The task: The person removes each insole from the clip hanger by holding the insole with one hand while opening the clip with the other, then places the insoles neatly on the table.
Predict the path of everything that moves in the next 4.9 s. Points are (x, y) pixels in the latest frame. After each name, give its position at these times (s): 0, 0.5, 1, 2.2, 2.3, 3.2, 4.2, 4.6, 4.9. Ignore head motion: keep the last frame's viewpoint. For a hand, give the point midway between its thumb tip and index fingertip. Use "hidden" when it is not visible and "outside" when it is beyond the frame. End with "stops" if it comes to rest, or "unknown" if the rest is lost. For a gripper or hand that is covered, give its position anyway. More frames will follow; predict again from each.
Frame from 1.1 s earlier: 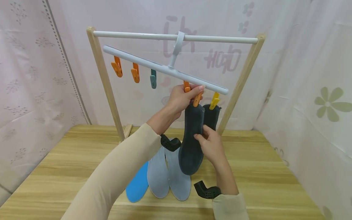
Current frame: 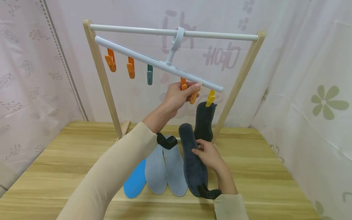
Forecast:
right hand: (200, 146) (200, 150) (201, 151) (197, 150) (197, 149) (222, 119) (216, 119) (208, 124) (205, 126)

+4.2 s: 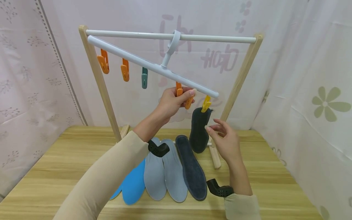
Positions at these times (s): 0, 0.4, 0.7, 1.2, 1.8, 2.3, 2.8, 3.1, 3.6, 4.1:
dark gray insole: (200, 130) (200, 130) (200, 130) (200, 130) (200, 131) (201, 133) (203, 135) (205, 135) (207, 136) (209, 136)
left hand: (199, 92) (200, 92) (200, 92) (199, 92) (199, 92) (199, 94) (199, 97) (205, 107) (214, 114) (219, 111)
right hand: (216, 123) (207, 128) (205, 130) (211, 123) (203, 131) (205, 130) (208, 128) (210, 127) stops

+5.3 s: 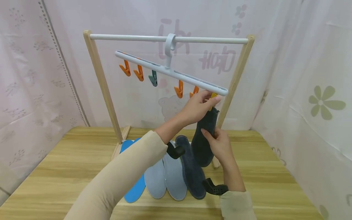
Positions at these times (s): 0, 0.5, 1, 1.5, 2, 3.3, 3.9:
dark gray insole: (205, 137) (208, 137) (209, 138) (209, 142) (215, 147) (208, 158) (206, 161)
left hand: (227, 95) (227, 97) (228, 99) (229, 97) (229, 97) (220, 99) (222, 101)
right hand: (208, 129) (210, 129) (211, 130) (211, 135) (216, 136) (210, 140) (209, 142)

